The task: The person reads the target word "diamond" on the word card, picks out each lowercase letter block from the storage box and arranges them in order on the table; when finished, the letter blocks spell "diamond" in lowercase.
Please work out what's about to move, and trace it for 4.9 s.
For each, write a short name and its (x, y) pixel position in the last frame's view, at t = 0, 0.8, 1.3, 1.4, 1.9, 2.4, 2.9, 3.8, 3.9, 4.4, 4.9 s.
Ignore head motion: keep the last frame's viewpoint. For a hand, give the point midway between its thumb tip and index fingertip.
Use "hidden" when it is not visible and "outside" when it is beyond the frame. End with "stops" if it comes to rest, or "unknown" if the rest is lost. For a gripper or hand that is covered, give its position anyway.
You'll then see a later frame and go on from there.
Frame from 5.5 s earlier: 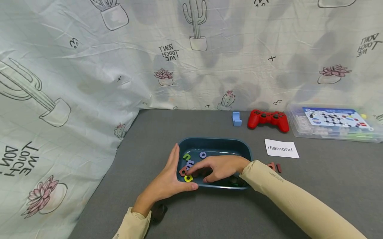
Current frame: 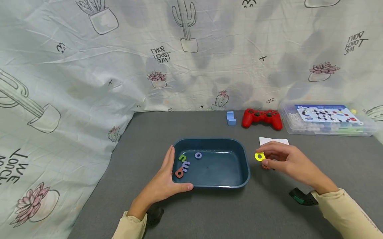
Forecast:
yellow letter a block: (260, 157) (278, 159) (280, 162) stops
right hand: (258, 157) (280, 161) (280, 165) (280, 166) (279, 167) (280, 168) (281, 168) (282, 156) (282, 151) (260, 133) (230, 124)

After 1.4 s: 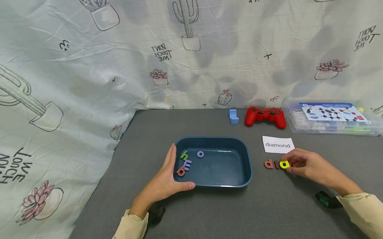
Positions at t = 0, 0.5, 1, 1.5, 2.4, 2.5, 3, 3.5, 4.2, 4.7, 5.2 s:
right hand: (284, 166) (282, 167) (284, 168) (284, 168) (286, 156) (286, 151) (264, 133) (233, 124) (196, 130) (184, 137) (181, 151)

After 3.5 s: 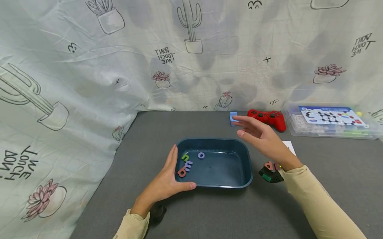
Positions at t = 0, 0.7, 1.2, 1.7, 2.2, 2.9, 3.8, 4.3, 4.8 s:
purple letter m block: (188, 166) (188, 166) (188, 166) (188, 166) (187, 167) (192, 169) (196, 169) (194, 161) (193, 155)
right hand: (234, 125) (198, 131) (186, 137) (183, 151) (185, 165) (189, 170) (191, 172) (188, 166) (191, 156)

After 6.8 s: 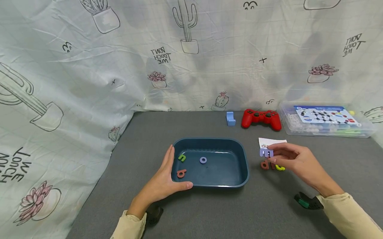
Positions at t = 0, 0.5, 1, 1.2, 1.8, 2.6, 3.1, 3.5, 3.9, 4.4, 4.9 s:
purple letter m block: (266, 153) (280, 157) (290, 161) (291, 161) (292, 166) stops
right hand: (270, 153) (284, 158) (292, 162) (294, 163) (297, 167) (296, 170) (296, 170) (296, 170) (295, 169) (298, 149) (280, 136)

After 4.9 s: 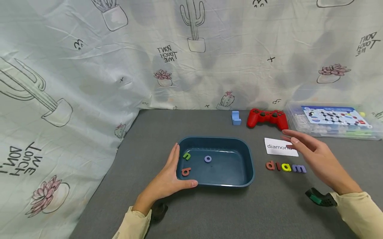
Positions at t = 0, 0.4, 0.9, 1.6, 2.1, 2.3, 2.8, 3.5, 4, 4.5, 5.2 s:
purple letter o block: (208, 159) (208, 159) (208, 159) (208, 159) (208, 159) (208, 159) (207, 160) (209, 163) (209, 159) (212, 152) (231, 148)
right hand: (287, 137) (261, 130) (228, 126) (202, 142) (201, 153) (202, 155) (204, 160) (206, 166) (207, 163) (208, 154) (230, 148)

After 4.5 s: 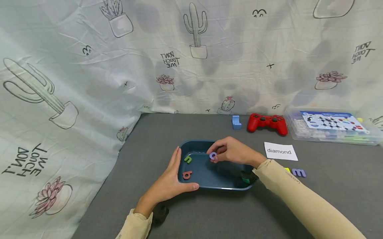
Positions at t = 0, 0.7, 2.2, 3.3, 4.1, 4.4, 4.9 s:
purple letter o block: (213, 155) (232, 151) (275, 159) (308, 167) (311, 172) stops
right hand: (210, 157) (231, 151) (273, 161) (305, 168) (312, 174) stops

